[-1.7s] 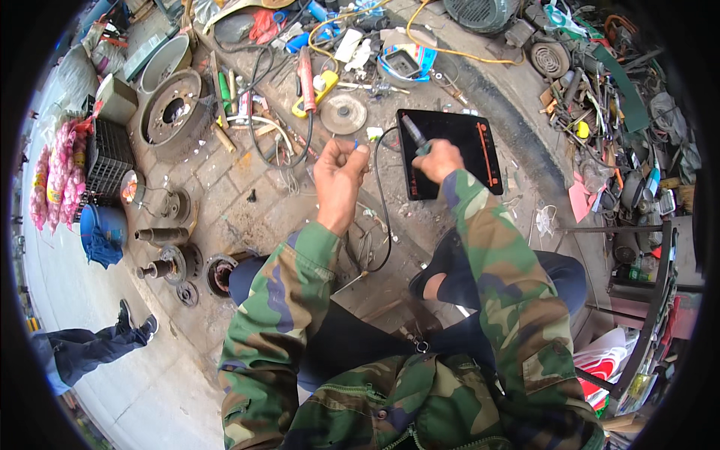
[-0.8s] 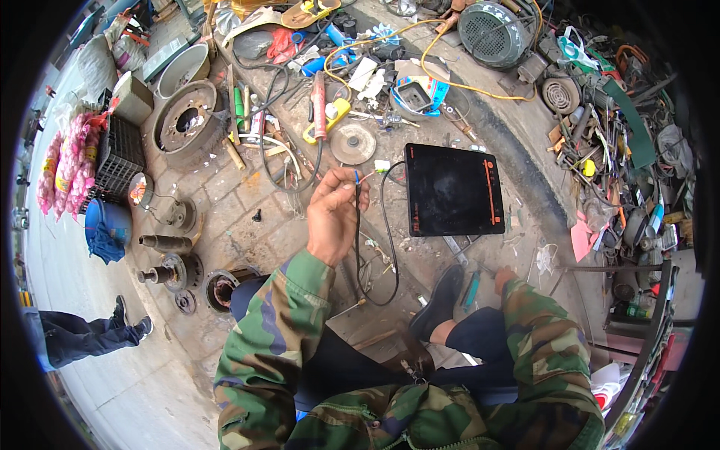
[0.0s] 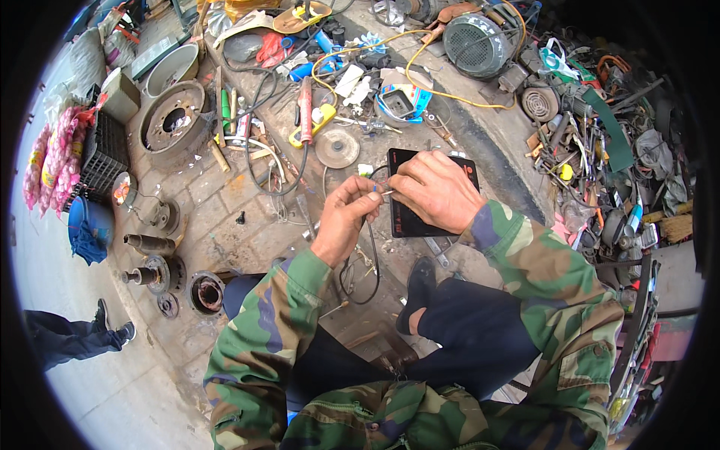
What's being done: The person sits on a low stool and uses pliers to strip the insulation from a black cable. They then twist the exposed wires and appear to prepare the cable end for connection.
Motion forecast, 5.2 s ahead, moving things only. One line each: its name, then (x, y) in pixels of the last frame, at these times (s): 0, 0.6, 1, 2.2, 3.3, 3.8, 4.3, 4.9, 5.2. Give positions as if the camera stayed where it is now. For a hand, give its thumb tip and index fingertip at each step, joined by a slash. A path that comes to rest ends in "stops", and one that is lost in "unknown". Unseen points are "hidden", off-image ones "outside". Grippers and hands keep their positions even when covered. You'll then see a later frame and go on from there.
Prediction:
black power cable: (376, 259) (374, 242) (370, 229) (370, 225) (371, 224) (370, 224) (367, 231) (368, 230) (369, 226)
left hand: (375, 195)/(378, 189) (375, 211)/(372, 208) (369, 205)/(365, 204) (376, 197)/(371, 196) (377, 196)/(373, 195) (385, 199)/(381, 199) (387, 198)/(387, 199) (385, 197)/(382, 200) (385, 199)/(382, 203)
right hand: (407, 198)/(399, 185) (392, 207)/(392, 221) (386, 207)/(388, 190) (390, 200)/(385, 208) (388, 195)/(387, 198) (398, 192)/(399, 181) (398, 189)/(401, 193) (402, 187)/(400, 181) (401, 195)/(402, 187)

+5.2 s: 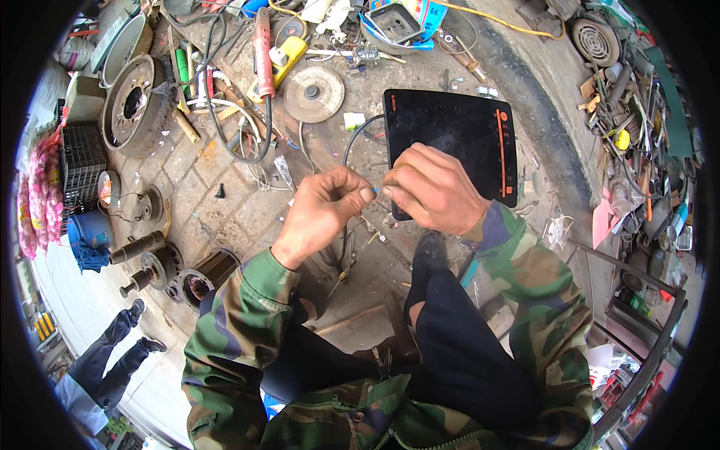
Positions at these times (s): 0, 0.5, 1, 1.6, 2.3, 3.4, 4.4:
black power cable: (344, 242) (343, 248) (342, 253) (342, 254) (342, 249) (360, 231) (341, 206)
left hand: (370, 193)/(367, 195) (367, 197)/(362, 193) (368, 201)/(364, 197) (372, 204)/(367, 200) (372, 197)/(366, 195) (376, 193)/(373, 187) (334, 194)/(339, 173)
right hand: (393, 190)/(394, 177) (398, 190)/(399, 179) (396, 187)/(393, 202) (389, 194)/(397, 202) (396, 175)/(399, 184) (493, 230)/(487, 234) (521, 277)/(526, 278)

